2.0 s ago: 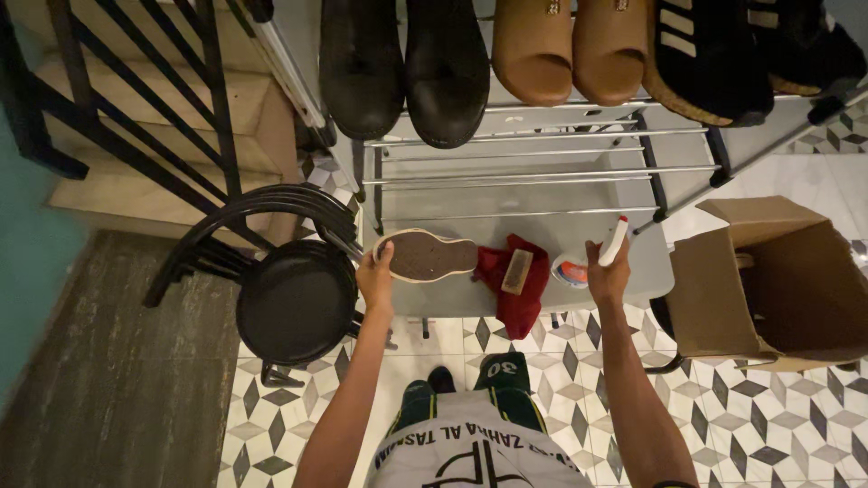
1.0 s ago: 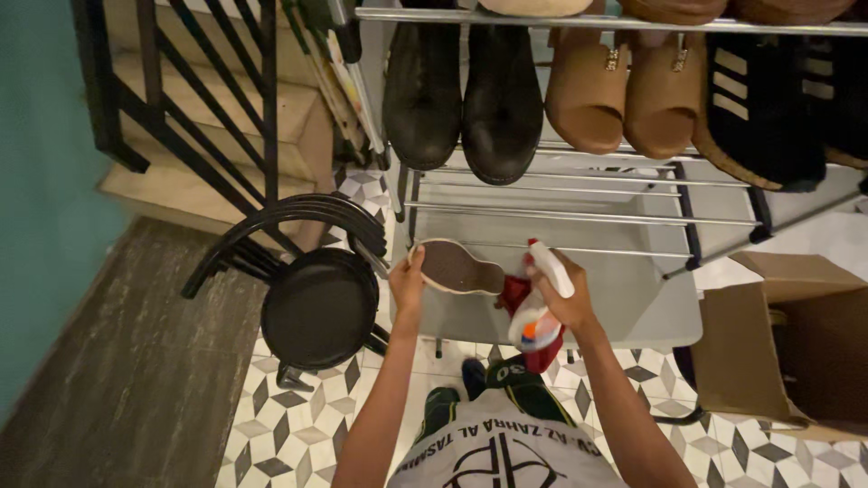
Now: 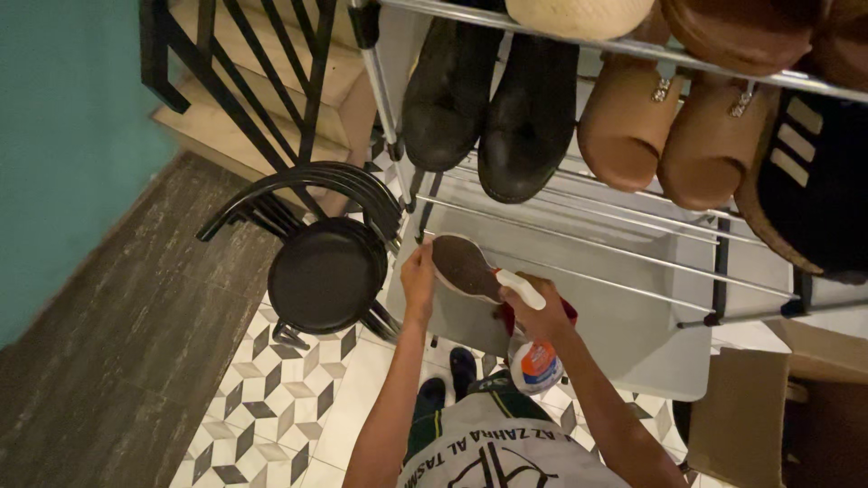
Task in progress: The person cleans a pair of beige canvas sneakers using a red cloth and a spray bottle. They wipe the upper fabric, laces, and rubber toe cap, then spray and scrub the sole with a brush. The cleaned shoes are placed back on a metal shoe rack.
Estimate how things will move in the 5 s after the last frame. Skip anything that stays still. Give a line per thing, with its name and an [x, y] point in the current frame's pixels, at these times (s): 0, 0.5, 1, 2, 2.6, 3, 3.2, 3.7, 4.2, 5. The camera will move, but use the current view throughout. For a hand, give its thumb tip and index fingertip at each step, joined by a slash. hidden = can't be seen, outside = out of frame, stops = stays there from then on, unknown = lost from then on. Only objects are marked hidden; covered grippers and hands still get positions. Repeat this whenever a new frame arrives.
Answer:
beige canvas sneaker with brown sole: [465, 267] [464, 271] [458, 287] [626, 346] [647, 353] [686, 357] [703, 355] [722, 344] [720, 338] [702, 341]
spray bottle with red nozzle: [530, 344] [549, 365] [581, 397] [699, 475] outside outside outside [794, 478] [802, 449] [796, 460]
left hand: [427, 242]/[438, 245] [432, 255]/[435, 252] [401, 305]/[411, 280] [555, 329]/[578, 312] [572, 328]/[600, 314] [611, 330]/[635, 317] [629, 327]/[653, 316] [654, 314]/[672, 308] [663, 310]/[680, 306] [671, 322]/[667, 314]
right hand: [504, 291]/[502, 284] [528, 315]/[525, 300] [576, 345]/[571, 336] [719, 421]/[712, 405] [749, 445]/[741, 425] [783, 447]/[769, 431] [797, 443]/[784, 429] [806, 423]/[798, 413] [780, 397]/[779, 380] [785, 404]/[785, 392]

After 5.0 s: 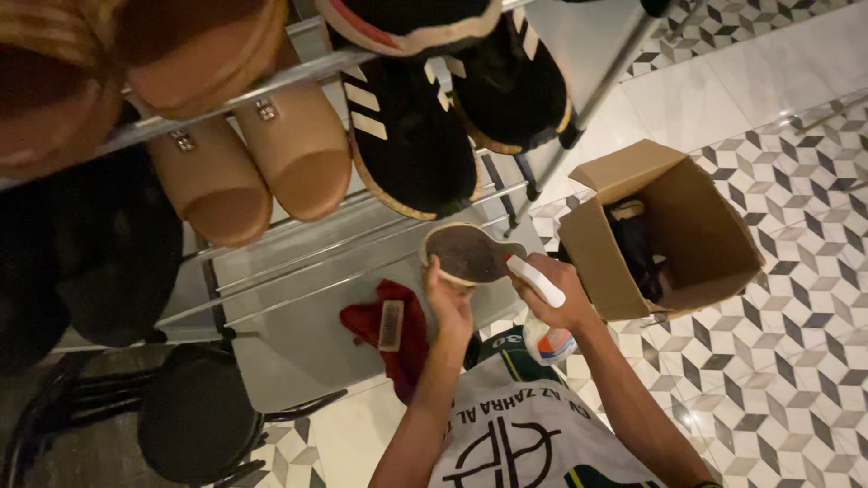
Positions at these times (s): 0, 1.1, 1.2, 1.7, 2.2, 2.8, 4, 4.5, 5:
beige canvas sneaker with brown sole: [471, 255] [436, 274] [434, 275] [438, 273] [436, 270] [432, 276] [439, 279] [438, 280] [435, 268]
spray bottle with red nozzle: [547, 323] [553, 265] [549, 258] [540, 248] [533, 260] stops
wooden scrub brush: [391, 325] [391, 325] [391, 325] [391, 325] [391, 325] [376, 325] [432, 337] [458, 293] [449, 283]
left hand: [432, 261]/[440, 248] [396, 289]/[400, 270] [397, 289]/[400, 272] [413, 273]/[405, 263] [416, 262]/[406, 255] [395, 273]/[402, 261] [403, 270]/[407, 249] [413, 266]/[418, 250] [414, 266]/[431, 250]
right hand: [518, 284]/[514, 273] [542, 248]/[569, 223] [535, 243]/[565, 218] [527, 249]/[562, 211] [496, 317]/[505, 293] [358, 346]/[377, 310] [431, 347]/[441, 324] [468, 291]/[465, 267] [448, 294]/[451, 264]

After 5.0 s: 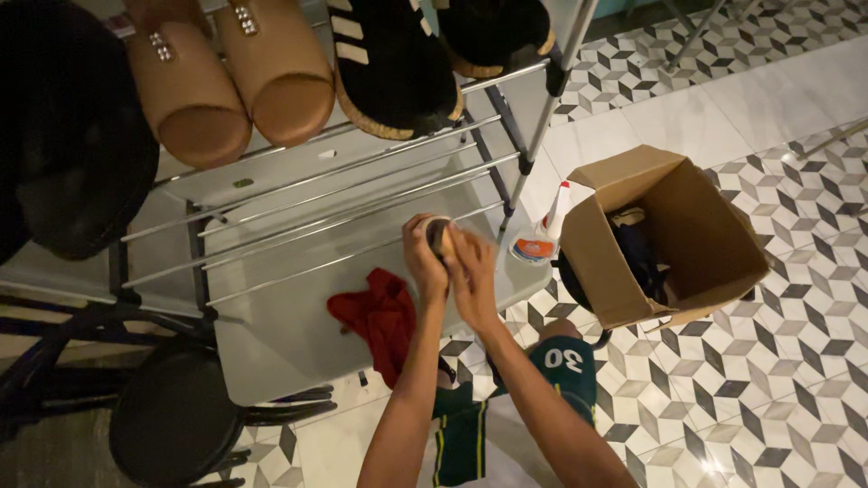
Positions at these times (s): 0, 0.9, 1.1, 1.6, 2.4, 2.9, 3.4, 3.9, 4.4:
beige canvas sneaker with brown sole: [437, 236] [427, 237] [424, 230] [420, 241] [404, 272] [395, 279] [400, 278] [394, 294] [396, 301]
wooden scrub brush: [450, 245] [434, 208] [430, 238] [430, 252] [431, 259] [427, 250] [431, 294] [444, 291] [500, 248]
left hand: [415, 232]/[432, 220] [410, 225]/[423, 215] [400, 225]/[420, 212] [395, 235]/[414, 222] [371, 262]/[378, 246] [355, 283]/[361, 257] [330, 300]/[338, 268] [306, 324]/[320, 285] [281, 333]/[302, 295]
right hand: [449, 259]/[452, 227] [431, 227]/[429, 197] [434, 255]/[434, 225] [432, 266]/[435, 238] [429, 257]/[431, 234] [421, 256]/[419, 227] [430, 308]/[428, 281] [441, 302]/[439, 275] [507, 245]/[499, 223]

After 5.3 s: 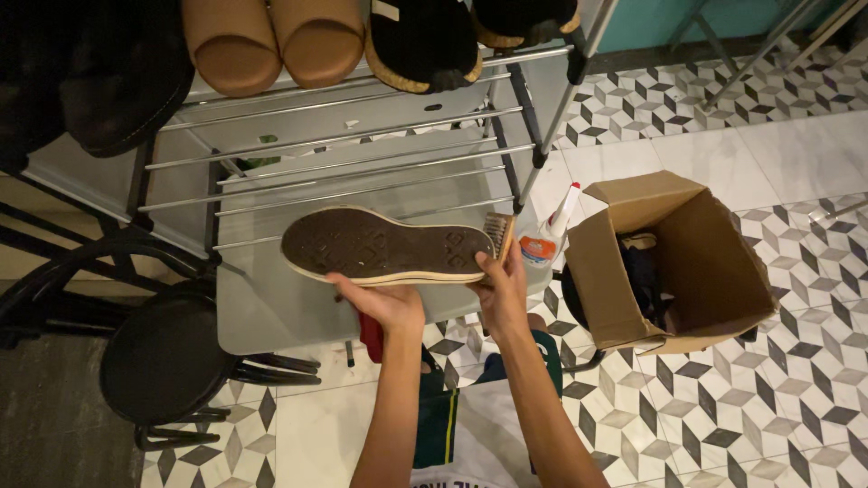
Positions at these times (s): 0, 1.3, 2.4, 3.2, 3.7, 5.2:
beige canvas sneaker with brown sole: [389, 249] [343, 236] [372, 230] [399, 230] [390, 250] [380, 252]
wooden scrub brush: [498, 239] [443, 267] [427, 268] [450, 296] [505, 265] [486, 281]
left hand: [325, 283]/[339, 238] [279, 271]/[293, 217] [331, 271]/[354, 218] [355, 261]/[384, 224] [320, 261]/[353, 211] [325, 263]/[344, 231]
right hand: [481, 256]/[495, 226] [455, 288]/[447, 253] [441, 293]/[427, 260] [461, 317]/[448, 292] [513, 267]/[510, 251] [540, 250]/[580, 242]

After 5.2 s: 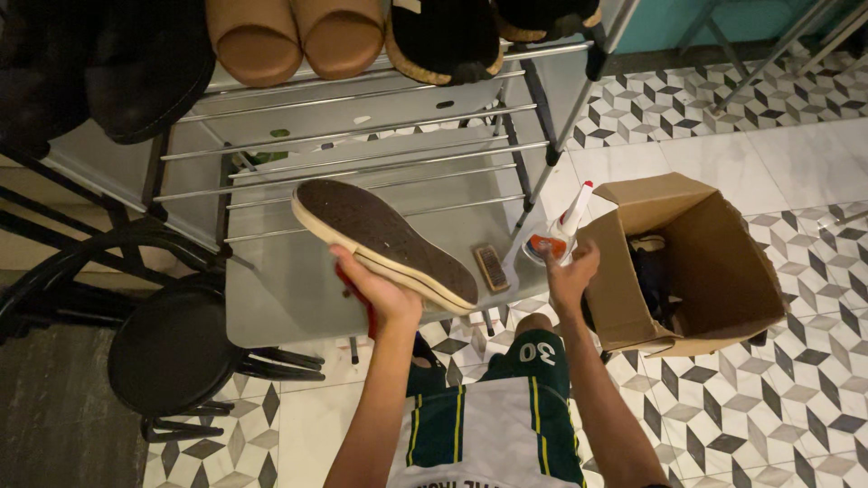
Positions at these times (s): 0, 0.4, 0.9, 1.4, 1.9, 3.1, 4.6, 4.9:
beige canvas sneaker with brown sole: [385, 248] [396, 259] [399, 259] [401, 252] [392, 255] [451, 229] [441, 275] [443, 278]
spray bottle with red nozzle: [557, 236] [549, 239] [529, 279] [470, 323] [499, 333] [487, 335] [530, 326] [523, 326]
left hand: [331, 257]/[350, 227] [340, 259]/[344, 228] [346, 249]/[356, 220] [356, 252]/[356, 234] [329, 251]/[341, 222] [500, 240]/[415, 202] [386, 235]/[411, 224] [390, 235]/[416, 223]
right hand: [544, 248]/[583, 241] [545, 221]/[566, 206] [543, 256]/[545, 224] [471, 284]/[468, 269] [499, 287]/[494, 278] [510, 246]/[507, 234] [511, 227]/[494, 224] [501, 233]/[485, 224]

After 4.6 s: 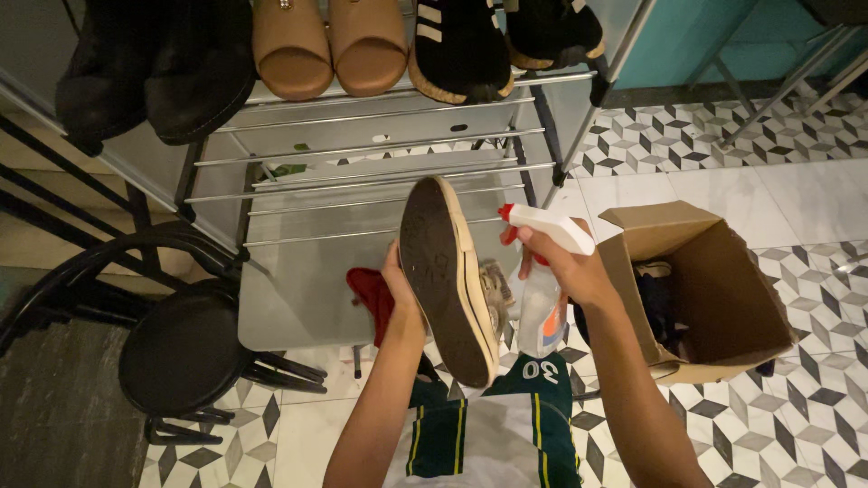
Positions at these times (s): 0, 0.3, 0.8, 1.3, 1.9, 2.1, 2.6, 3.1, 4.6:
beige canvas sneaker with brown sole: [450, 281] [452, 283] [430, 260] [421, 251] [412, 245] [407, 242] stops
spray bottle with red nozzle: [542, 287] [538, 289] [563, 307] [567, 319] [555, 281] [552, 265] stops
left hand: [400, 239]/[424, 230] [404, 239]/[429, 230] [359, 224]/[391, 205] [346, 231]/[371, 205] [335, 239]/[356, 210] [330, 245]/[353, 212] [321, 255]/[346, 220] stops
right hand: [521, 231]/[505, 229] [512, 236]/[496, 229] [529, 259]/[515, 253] [538, 277]/[527, 275] [555, 246]/[562, 219] [551, 237]/[568, 219] [545, 230]/[574, 222] [535, 243]/[573, 226] [496, 301]/[514, 288]

